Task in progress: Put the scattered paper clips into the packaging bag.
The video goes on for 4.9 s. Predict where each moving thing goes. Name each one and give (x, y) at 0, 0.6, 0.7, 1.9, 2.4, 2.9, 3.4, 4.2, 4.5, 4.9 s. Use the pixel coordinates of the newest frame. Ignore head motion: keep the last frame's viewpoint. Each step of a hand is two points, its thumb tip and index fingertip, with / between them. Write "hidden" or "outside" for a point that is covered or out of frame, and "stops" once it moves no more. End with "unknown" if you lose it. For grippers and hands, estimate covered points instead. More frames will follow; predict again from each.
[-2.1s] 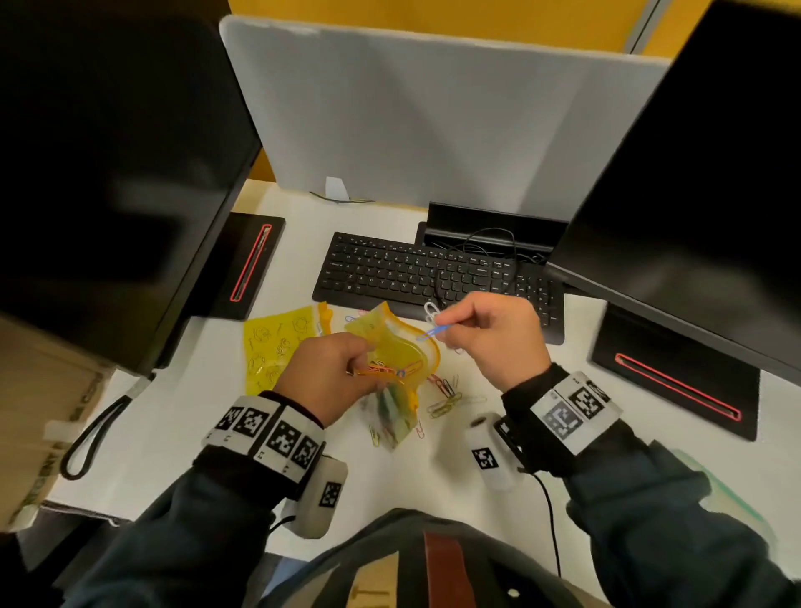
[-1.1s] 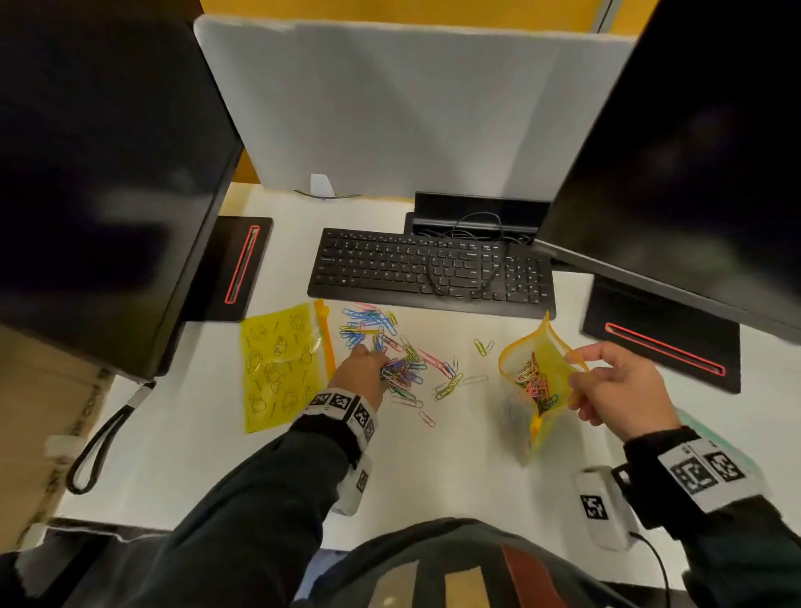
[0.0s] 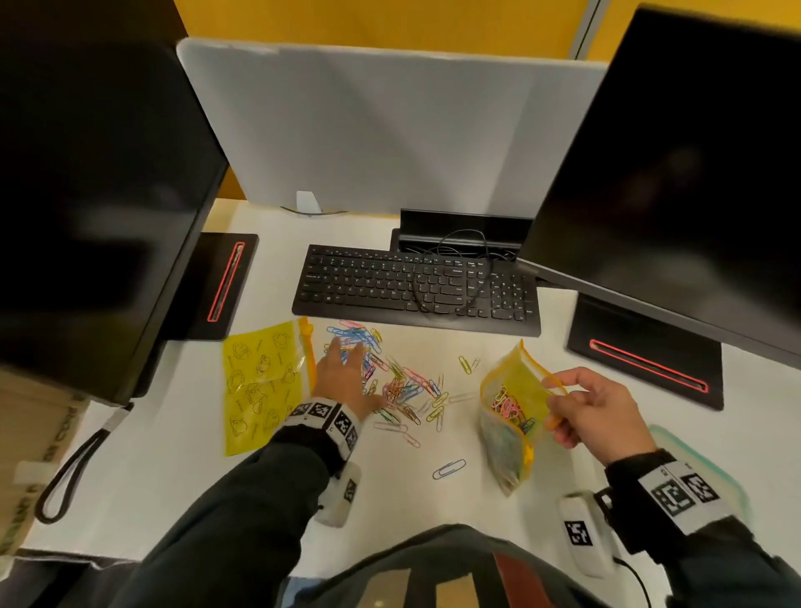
yellow zip bag with paper clips: (512, 414) (514, 416) (512, 416) (521, 417) (513, 432) (518, 419) (518, 417) (516, 408) (456, 375) (347, 380)
bunch of colorful paper clips: (398, 385) (410, 395) (412, 395) (429, 394) (522, 388) (431, 398) (445, 405) (438, 419) (434, 427) (438, 406)
left hand: (387, 399)/(360, 344) (378, 372)/(382, 375) (396, 365)/(401, 366) (401, 396)/(405, 382) (522, 385)/(528, 369) (435, 469)/(402, 378) (420, 403)/(422, 401) (496, 368)/(516, 348) (400, 367)/(428, 366) (336, 382)/(330, 389)
right hand: (554, 402)/(546, 391) (553, 405)/(545, 393) (550, 403)/(541, 391) (558, 406)/(551, 395) (544, 404)/(539, 394) (556, 406)/(549, 395) (553, 405)/(548, 396) (539, 383)/(531, 362) (491, 346)/(483, 326) (440, 405)/(462, 351)

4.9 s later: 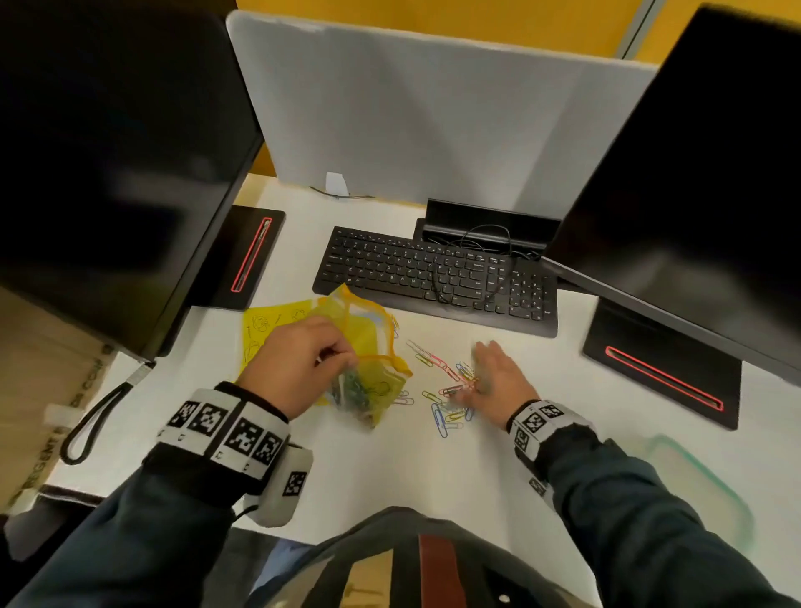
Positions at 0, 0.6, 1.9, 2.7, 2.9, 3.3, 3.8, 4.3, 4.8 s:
yellow zip bag with paper clips: (365, 357) (355, 381) (356, 397) (355, 398) (348, 401) (336, 403) (311, 404) (310, 405) (317, 404)
bunch of colorful paper clips: (448, 395) (443, 402) (435, 390) (415, 405) (415, 405) (401, 400) (403, 402) stops
left hand: (354, 358)/(348, 364) (333, 397)/(329, 395) (336, 410)/(333, 406) (337, 411)/(329, 409) (329, 418)/(323, 417) (317, 419)/(308, 420) (287, 425)/(278, 429) (293, 419)/(283, 421) (298, 421)/(287, 422)
right hand: (450, 394)/(477, 344) (464, 397)/(445, 382) (447, 388)/(437, 373) (401, 338)/(394, 307) (395, 344)/(364, 301) (381, 361)/(358, 332) (340, 375)/(321, 350) (356, 368)/(340, 340) (378, 372)/(373, 343)

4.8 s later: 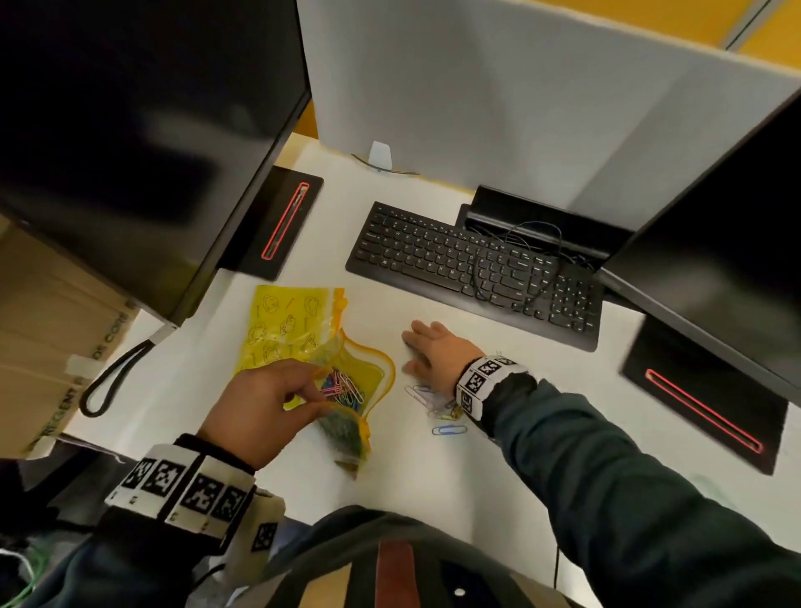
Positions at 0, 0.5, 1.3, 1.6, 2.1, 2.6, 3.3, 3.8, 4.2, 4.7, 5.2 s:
yellow zip bag with paper clips: (350, 397) (385, 397) (408, 397) (408, 396) (410, 395) (409, 398) (401, 395) (371, 389) (373, 388) (380, 388) (383, 391)
bunch of colorful paper clips: (437, 407) (429, 403) (474, 422) (474, 422) (454, 412) (489, 388) (456, 402) (435, 391) (427, 391) (457, 407) (457, 407)
left hand: (329, 412)/(318, 412) (364, 401)/(351, 399) (393, 397)/(393, 390) (378, 395)/(392, 389) (381, 397)/(396, 392) (387, 400)/(397, 397) (377, 398)/(377, 397) (330, 399)/(333, 394) (333, 397)/(336, 393) (349, 400)/(350, 397) (359, 399)/(359, 396)
right hand: (409, 365)/(406, 334) (435, 393)/(424, 384) (436, 354)/(427, 334) (494, 388)/(508, 345) (472, 411)/(461, 402) (492, 394)/(489, 379) (501, 424)/(497, 393) (464, 380)/(449, 343) (416, 414)/(406, 413) (423, 366)/(412, 350) (471, 360)/(446, 325)

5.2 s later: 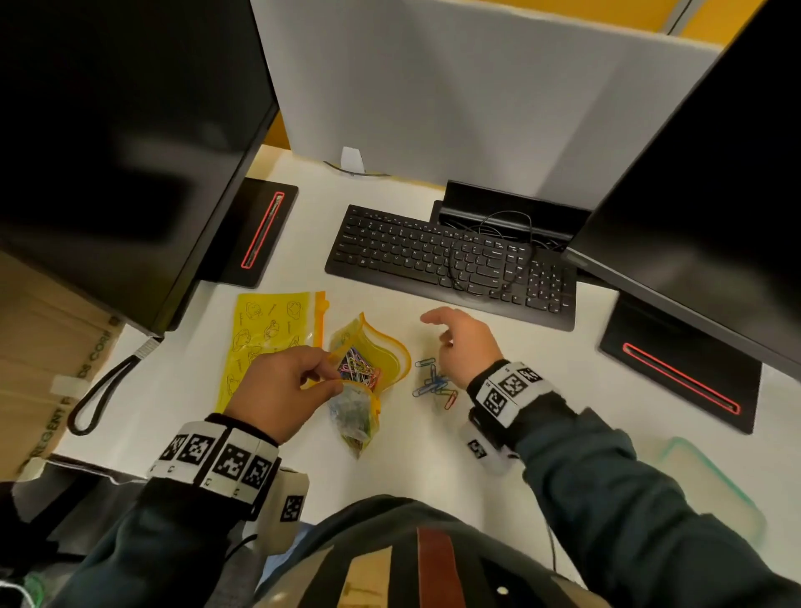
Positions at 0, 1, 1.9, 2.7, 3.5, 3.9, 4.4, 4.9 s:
yellow zip bag with paper clips: (362, 380) (369, 381) (368, 383) (372, 383) (367, 384) (362, 386) (363, 385) (384, 387)
bunch of colorful paper clips: (434, 384) (431, 383) (426, 396) (428, 393) (420, 396) (422, 401) (427, 402) (426, 322)
left hand: (339, 390)/(337, 386) (348, 390)/(346, 387) (354, 390)/(351, 387) (358, 387)/(355, 384) (349, 390)/(347, 387) (344, 391)/(341, 389) (343, 388)/(341, 385) (367, 378)/(366, 374)
right hand: (448, 345)/(422, 315) (440, 385)/(426, 360) (396, 337)/(400, 327) (466, 394)/(457, 383) (440, 421)/(412, 377) (431, 397)/(425, 390) (449, 405)/(436, 395) (425, 337)/(423, 325)

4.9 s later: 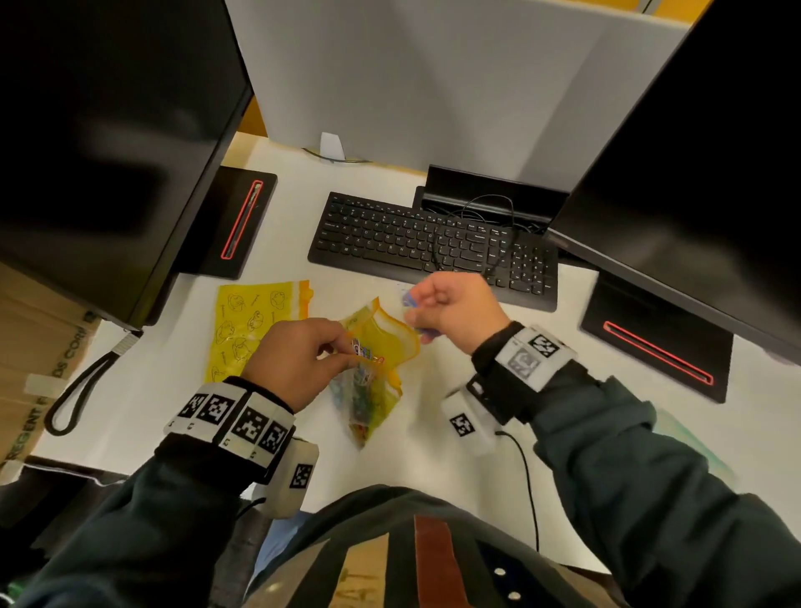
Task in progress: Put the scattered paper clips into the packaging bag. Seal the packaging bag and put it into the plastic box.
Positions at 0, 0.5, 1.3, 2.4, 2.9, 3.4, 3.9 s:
yellow zip bag with paper clips: (372, 370) (409, 363) (444, 349) (464, 299) (473, 296) stops
clear plastic box: (681, 458) (681, 458) (681, 458) (657, 461) (505, 383) (472, 391) (430, 394)
clear lid with green rim: (696, 448) (696, 448) (696, 448) (670, 455) (516, 376) (485, 382) (435, 380)
left hand: (355, 362)/(353, 358) (380, 353)/(372, 349) (454, 345)/(449, 331) (428, 366)/(442, 327) (465, 360)/(459, 350) (444, 353)/(434, 343) (421, 383)/(397, 394)
right hand: (411, 320)/(408, 308) (410, 386)/(435, 380) (454, 344)/(440, 348) (652, 458)/(655, 407) (493, 361)/(509, 302) (496, 392)/(515, 393) (445, 390)/(454, 386)

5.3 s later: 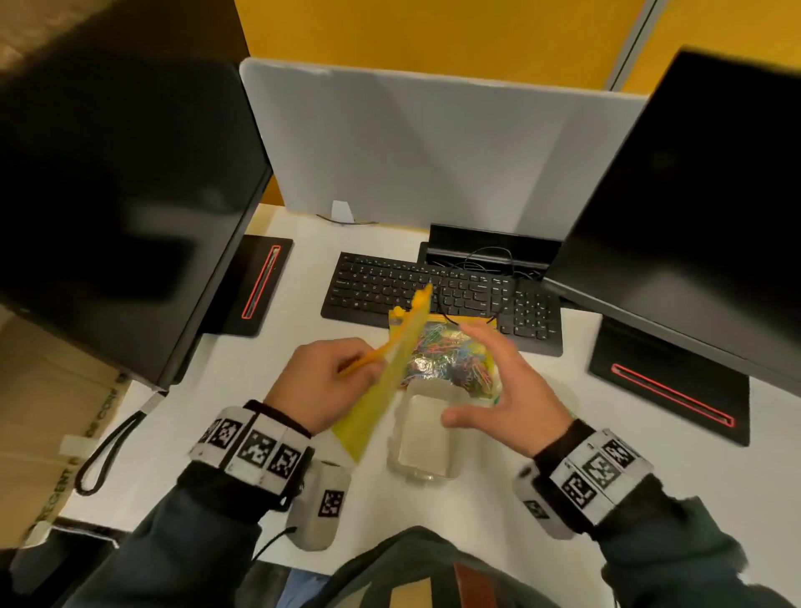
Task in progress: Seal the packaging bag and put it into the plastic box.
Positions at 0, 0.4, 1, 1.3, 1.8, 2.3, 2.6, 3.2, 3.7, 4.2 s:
empty yellow zip bag: (386, 374) (432, 430) (455, 380) (461, 399) (466, 375) (475, 325) (476, 343) (461, 389) (452, 416) (441, 422)
clear lid with green rim: hidden (576, 415) (576, 415) (576, 415) (576, 415) (576, 415) (576, 415) (576, 415) (545, 402) (548, 381)
left hand: (382, 367)/(383, 373) (448, 387)/(439, 398) (425, 342)/(416, 342) (434, 372)/(412, 372) (475, 385)/(468, 376) (438, 339)/(421, 304) (438, 339)/(443, 347) (445, 381)/(445, 383) (428, 427)/(438, 420) (432, 449)/(432, 448)
right hand: (435, 417)/(455, 321) (420, 437)/(418, 365) (488, 369)/(501, 369) (461, 381)/(485, 372) (467, 352)/(462, 321) (473, 356)/(448, 348) (471, 346)/(462, 327) (483, 354)/(464, 354) (510, 443)/(524, 417) (556, 380)/(554, 373)

